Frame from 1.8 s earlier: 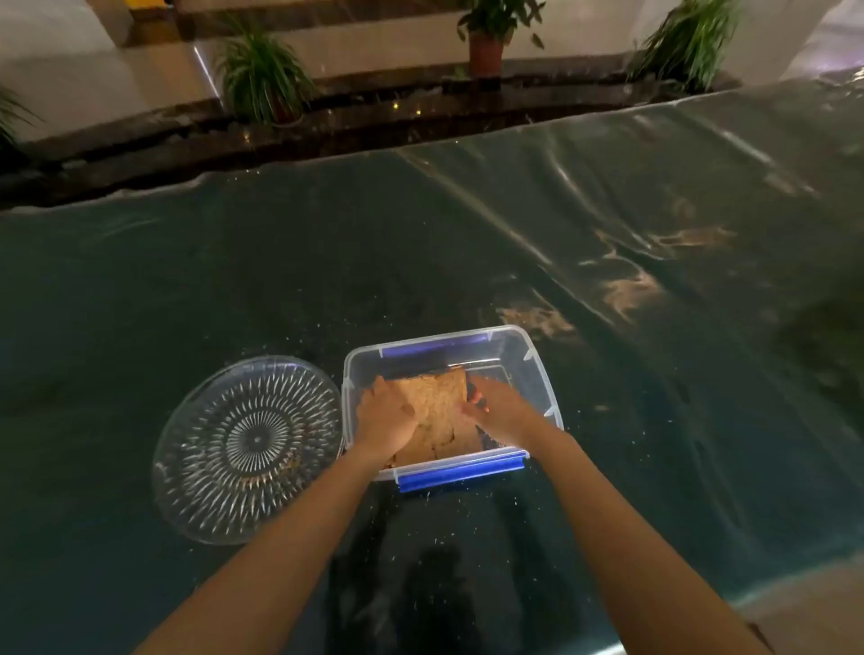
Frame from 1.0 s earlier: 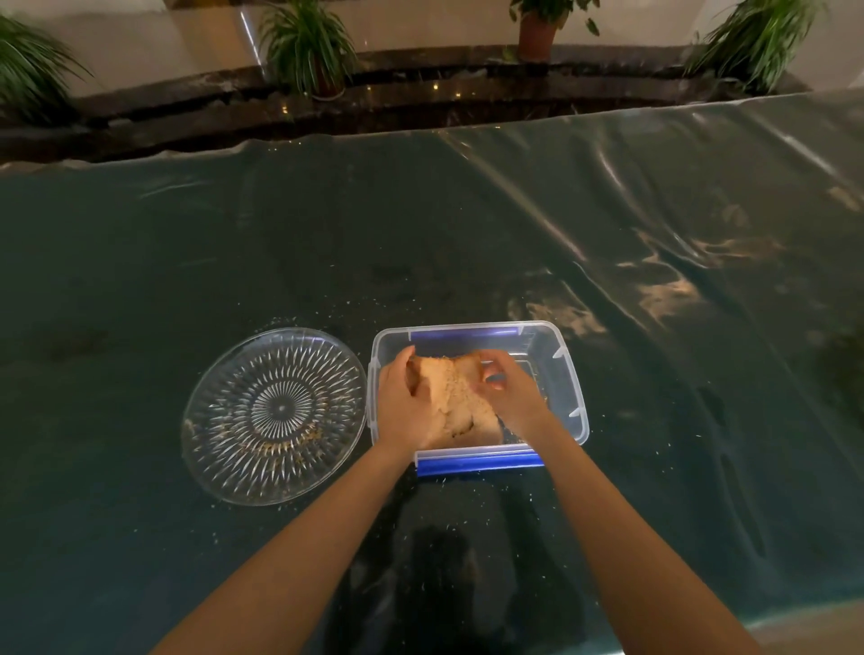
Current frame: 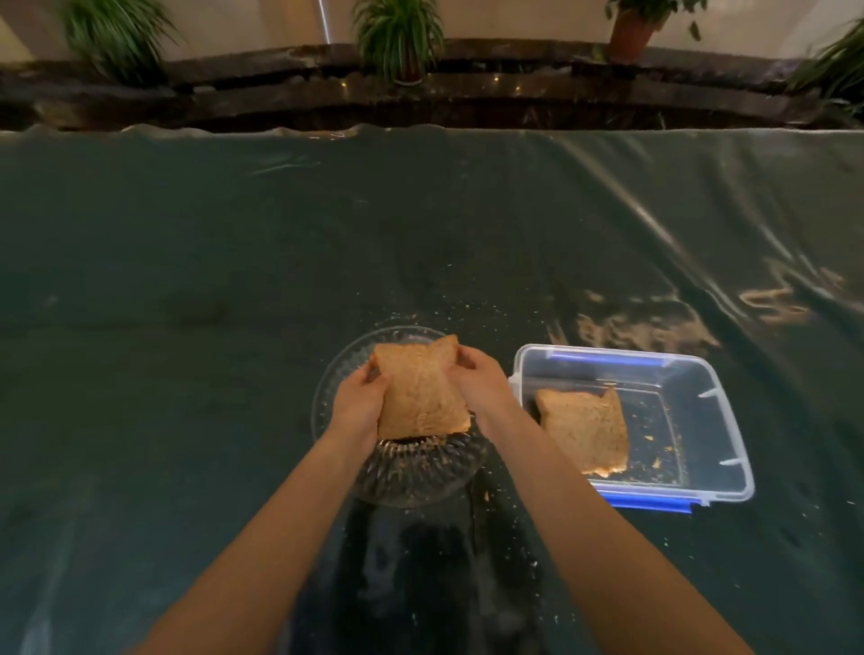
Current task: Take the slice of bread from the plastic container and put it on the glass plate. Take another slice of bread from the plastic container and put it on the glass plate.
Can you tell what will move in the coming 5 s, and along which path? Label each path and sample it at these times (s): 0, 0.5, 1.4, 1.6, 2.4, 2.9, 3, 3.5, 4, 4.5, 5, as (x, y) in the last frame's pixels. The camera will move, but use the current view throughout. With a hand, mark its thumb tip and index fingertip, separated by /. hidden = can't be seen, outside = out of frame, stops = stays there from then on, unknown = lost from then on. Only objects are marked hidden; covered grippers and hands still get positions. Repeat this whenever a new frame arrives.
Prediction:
slice of brown bread: (420, 389) (405, 389) (395, 387) (395, 387) (395, 387) (395, 387) (395, 387) (395, 387) (395, 372) (395, 356) (395, 341)
slice of brown bread: (585, 431) (585, 431) (585, 431) (585, 431) (589, 432) (602, 414) (598, 402) (508, 362) (408, 387) (404, 389) (411, 376)
left hand: (386, 374)/(387, 359) (367, 366)/(375, 358) (519, 364)/(512, 349) (574, 386)/(565, 376) (557, 400)/(565, 402) (571, 390)/(560, 367) (561, 383)/(555, 355) (469, 351)/(470, 326) (381, 372)/(383, 356) (371, 374)/(375, 359) (390, 369)/(382, 348)
right hand: (445, 366)/(444, 350) (433, 360)/(416, 368) (603, 351)/(579, 359) (636, 380)/(621, 386) (614, 413)/(606, 410) (638, 382)/(628, 379) (634, 372)/(626, 368) (537, 330)/(537, 322) (433, 357)/(435, 351) (425, 360)/(446, 356) (419, 367)/(445, 350)

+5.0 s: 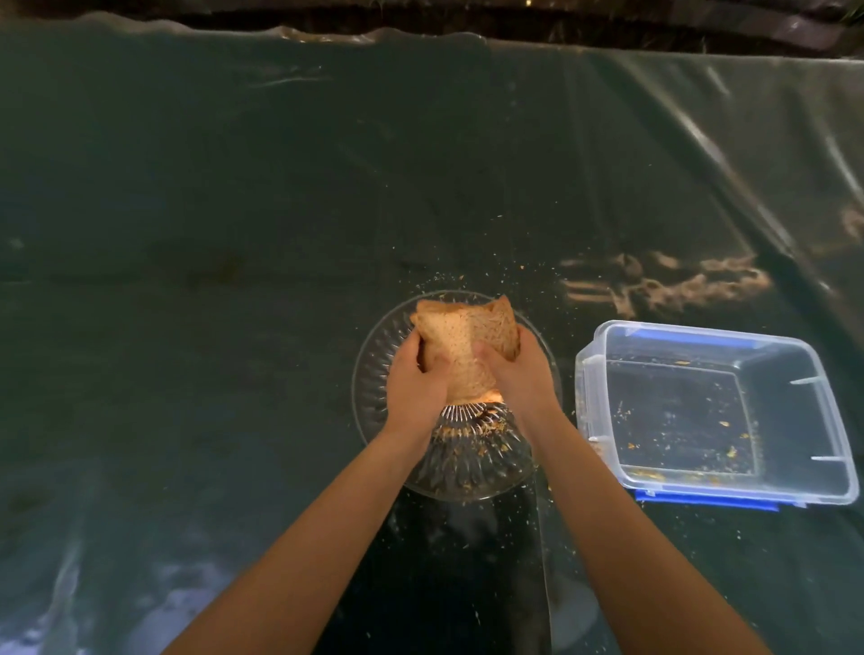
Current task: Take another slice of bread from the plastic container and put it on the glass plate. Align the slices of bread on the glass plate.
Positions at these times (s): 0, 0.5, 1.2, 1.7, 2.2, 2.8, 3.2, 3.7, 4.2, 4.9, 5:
slice of brown bread: (443, 308) (450, 300) (454, 326) (458, 334) (454, 346) stops
slice of brown bread: (466, 352) (461, 341) (458, 367) (463, 382) (463, 393) (463, 413) (464, 416) stops
left hand: (445, 346)/(432, 318) (447, 339)/(436, 314) (440, 365)/(416, 347) (439, 376)/(425, 346) (435, 385)/(417, 362) (435, 401)/(415, 362) (434, 405)/(419, 369) (436, 410)/(414, 370) (440, 399)/(420, 362) (442, 405)/(421, 368) (443, 403)/(428, 370)
right hand: (475, 342)/(501, 320) (473, 328)/(504, 303) (471, 355)/(503, 332) (488, 369)/(506, 348) (483, 375)/(504, 354) (491, 395)/(508, 376) (490, 399)/(506, 379) (496, 398)/(511, 377) (480, 388)/(499, 366) (485, 389)/(507, 360) (484, 388)/(505, 359)

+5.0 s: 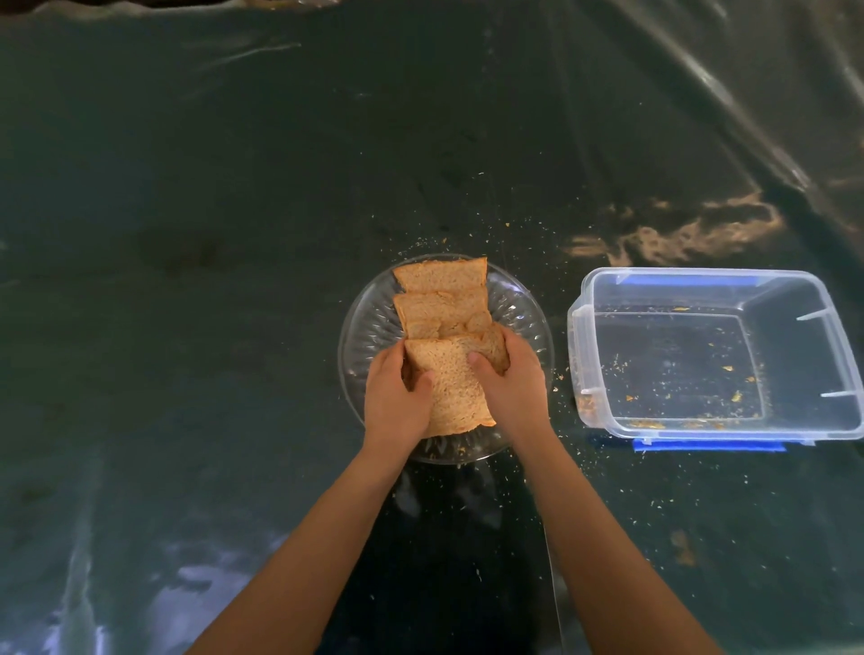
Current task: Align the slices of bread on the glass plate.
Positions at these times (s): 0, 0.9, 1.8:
left hand: (430, 369)/(414, 336) (421, 391)/(405, 354) (420, 390)/(395, 358)
right hand: (472, 350)/(493, 320) (479, 379)/(504, 347) (480, 387)/(507, 348)

